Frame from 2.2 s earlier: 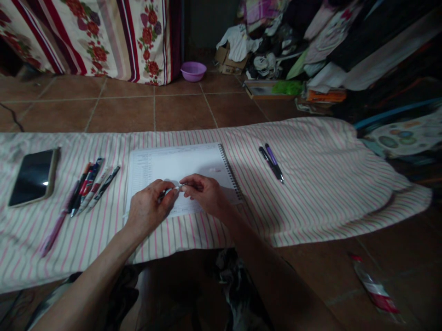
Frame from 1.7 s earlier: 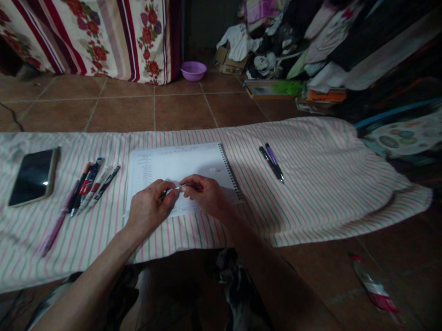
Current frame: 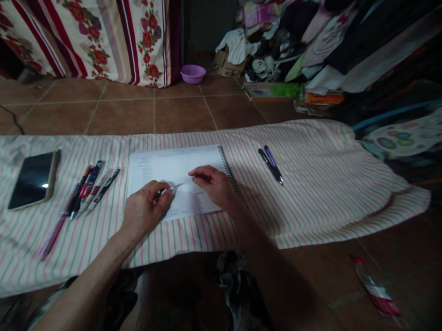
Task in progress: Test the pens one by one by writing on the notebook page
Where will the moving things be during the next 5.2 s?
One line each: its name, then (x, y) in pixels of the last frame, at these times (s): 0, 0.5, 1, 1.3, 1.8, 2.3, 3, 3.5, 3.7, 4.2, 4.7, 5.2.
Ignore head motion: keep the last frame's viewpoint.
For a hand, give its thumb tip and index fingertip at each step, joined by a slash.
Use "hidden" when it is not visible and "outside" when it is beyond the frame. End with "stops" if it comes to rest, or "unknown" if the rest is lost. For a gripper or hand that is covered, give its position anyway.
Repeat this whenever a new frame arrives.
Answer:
small pen tip cone: (193, 177) (189, 179) (188, 180) (186, 181) (185, 183) (185, 183) (184, 183) (182, 187) (181, 187) (180, 188) (180, 190) (179, 192)
right hand: (194, 179)/(190, 175) (190, 182)/(186, 179) (189, 184)/(184, 180) (187, 185)/(183, 181) (186, 186)/(182, 182) (186, 185)/(182, 181) (185, 186)/(181, 182) (182, 189)/(179, 186) (181, 189)/(178, 187) (181, 189)/(178, 188) (180, 189)/(180, 191) (179, 190)/(180, 194)

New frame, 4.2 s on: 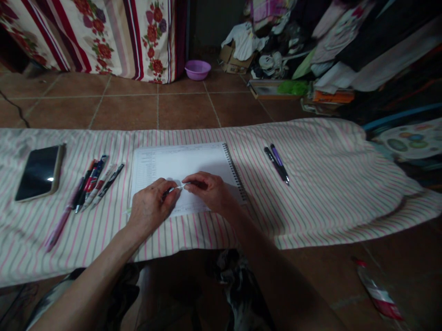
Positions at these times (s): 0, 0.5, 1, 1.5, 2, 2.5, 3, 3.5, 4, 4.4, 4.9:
small pen tip cone: (185, 185) (184, 187) (183, 189) (183, 189) (184, 180) (187, 178) (188, 177) (186, 171) (184, 176) (185, 172) (185, 176)
left hand: (177, 190)/(176, 190) (179, 191)/(177, 190) (181, 193)/(181, 190) (184, 196)/(183, 189) (179, 186)/(177, 184) (179, 190)/(185, 177) (180, 189)/(183, 176) (181, 182)/(181, 174) (184, 186)/(180, 177) (182, 182)/(178, 179) (185, 185)/(180, 180)
right hand: (185, 186)/(182, 184) (185, 186)/(184, 188) (183, 187)/(185, 191) (182, 187)/(186, 192) (185, 185)/(181, 176) (185, 183)/(185, 180) (184, 179)/(188, 184) (188, 175)/(186, 169) (184, 179)/(184, 178) (187, 174)/(183, 169) (182, 180)/(182, 178)

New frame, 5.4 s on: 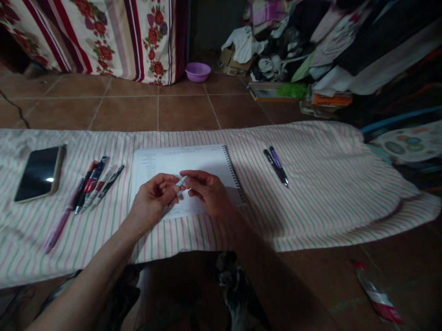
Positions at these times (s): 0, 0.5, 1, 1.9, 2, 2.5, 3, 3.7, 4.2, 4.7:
left hand: (183, 187)/(180, 182) (185, 190)/(181, 184) (185, 188)/(180, 184) (186, 188)/(180, 183) (185, 187)/(180, 183) (184, 189)/(180, 185) (184, 187)/(181, 183) (178, 188)/(178, 189) stops
right hand: (186, 179)/(182, 173) (181, 180)/(185, 182) (183, 179)/(180, 178) (181, 179)/(184, 183) (184, 178)/(183, 179) (180, 180)/(184, 183) (183, 178)/(180, 177) (178, 178)/(181, 182) (181, 176)/(176, 175) (178, 177)/(180, 182)

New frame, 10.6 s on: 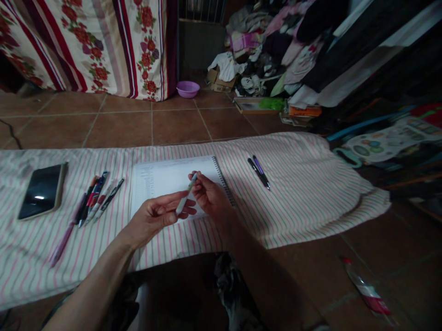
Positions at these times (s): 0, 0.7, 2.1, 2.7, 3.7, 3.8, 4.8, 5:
pale green and white pen: (186, 194) (187, 195) (179, 211) (175, 209) (170, 212) (170, 212) (174, 212) (191, 208)
small pen tip cone: (196, 175) (192, 174) (184, 182) (181, 180) (172, 190) (172, 190) (168, 185) (174, 199)
left hand: (178, 215)/(188, 194) (184, 219)/(187, 197) (173, 247)/(184, 213) (169, 246)/(180, 217) (167, 243)/(182, 227) (168, 243)/(182, 227) (175, 251)/(183, 221) (143, 220)/(144, 200)
right hand: (195, 173)/(196, 174) (193, 175)/(194, 174) (184, 181)/(187, 172) (180, 184)/(184, 175) (169, 196)/(171, 189) (170, 195)/(171, 189) (164, 208)/(164, 195) (172, 201)/(170, 205)

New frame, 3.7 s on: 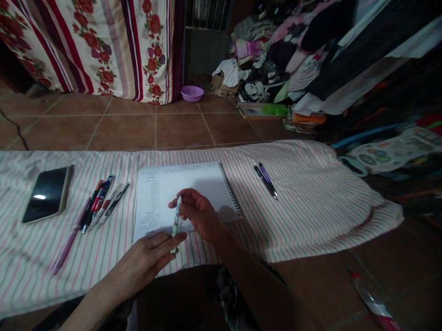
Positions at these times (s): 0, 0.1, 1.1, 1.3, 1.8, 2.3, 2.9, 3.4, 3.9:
pale green and white pen: (177, 222) (177, 222) (181, 222) (199, 218) (199, 217) (196, 220) (194, 216) stops
small pen tip cone: (180, 199) (179, 199) (175, 193) (181, 207) (180, 217) (177, 220) (179, 219) (177, 222) (183, 202)
left hand: (173, 255)/(189, 238) (174, 254)/(188, 238) (182, 264)/(191, 233) (149, 230)/(151, 209) (157, 235)/(168, 229) (155, 237)/(164, 232) (156, 236)/(164, 231) (156, 236)/(164, 231) (178, 232)/(178, 218)
right hand: (177, 206)/(178, 198) (178, 204)/(178, 198) (170, 217)/(171, 204) (179, 210)/(176, 214) (178, 218)/(177, 219) (175, 220)/(174, 221) (177, 219)/(177, 222) (176, 223)/(176, 226) (179, 208)/(174, 202)

